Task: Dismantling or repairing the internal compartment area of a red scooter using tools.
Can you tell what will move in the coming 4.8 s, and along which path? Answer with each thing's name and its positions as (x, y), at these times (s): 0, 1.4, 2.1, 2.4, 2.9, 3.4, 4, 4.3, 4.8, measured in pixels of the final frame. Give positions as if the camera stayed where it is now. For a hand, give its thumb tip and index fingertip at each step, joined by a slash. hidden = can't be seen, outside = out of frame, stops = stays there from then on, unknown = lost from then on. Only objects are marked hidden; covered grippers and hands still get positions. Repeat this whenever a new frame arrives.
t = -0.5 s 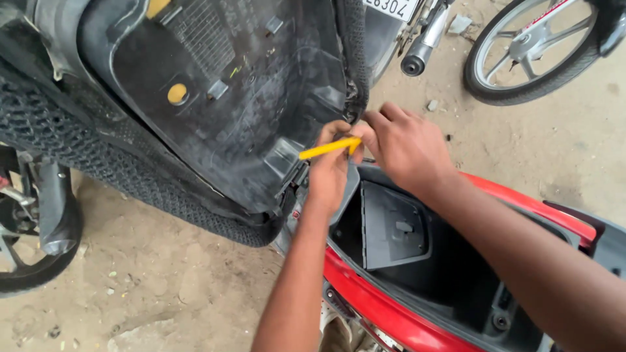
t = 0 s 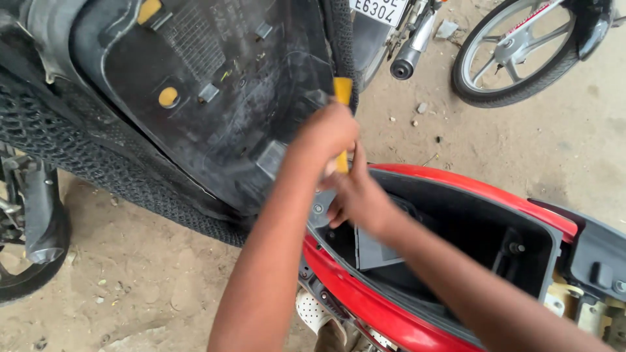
yellow T-handle socket wrench: (340, 132) (317, 122) (354, 135) (315, 148) (338, 145) (337, 137) (351, 131) (338, 142) (326, 137)
left hand: (352, 116)/(349, 125) (330, 116)/(326, 117) (343, 124)/(364, 120) (316, 106)/(317, 141) (332, 115)/(341, 138) (340, 127)/(346, 127) (352, 126)/(354, 135) (358, 160)/(311, 130) (320, 103)/(352, 113)
right hand: (331, 178)/(329, 165) (380, 279)/(385, 269) (382, 279)/(387, 277) (380, 276)/(381, 266) (354, 146)/(328, 115) (343, 133)/(329, 119) (356, 133)/(353, 125) (337, 148)/(355, 132) (330, 138)/(342, 133)

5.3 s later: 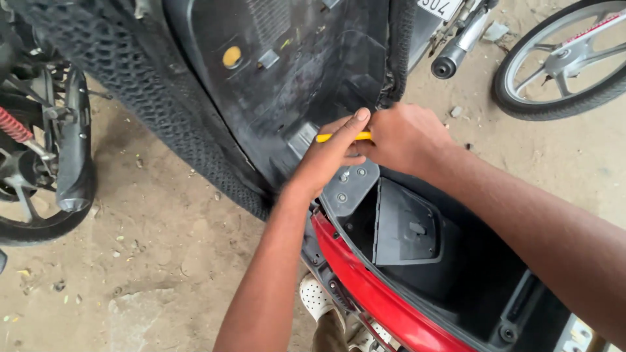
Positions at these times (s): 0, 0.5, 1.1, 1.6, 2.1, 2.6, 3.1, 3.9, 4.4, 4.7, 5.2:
yellow T-handle socket wrench: (364, 138) (370, 126) (367, 134) (365, 136) (362, 131) (362, 134) (351, 129) (356, 129) (352, 138) (363, 141) (355, 125)
left hand: (361, 115)/(377, 124) (363, 146)/(361, 118) (369, 145)/(369, 149) (367, 148)/(371, 146) (361, 148)/(366, 141) (366, 147)/(370, 145) (357, 142)/(360, 139) (368, 143)/(337, 103) (347, 108)/(377, 118) (344, 119)/(334, 108) (352, 111)/(361, 110)
right hand: (356, 146)/(380, 141) (353, 136)/(374, 126) (367, 125)/(376, 113) (376, 145)/(369, 117) (377, 146)/(353, 134) (362, 132)/(371, 128) (364, 150)/(345, 123) (352, 152)/(360, 134) (336, 138)/(349, 127) (366, 155)/(356, 138) (353, 152)/(349, 152)

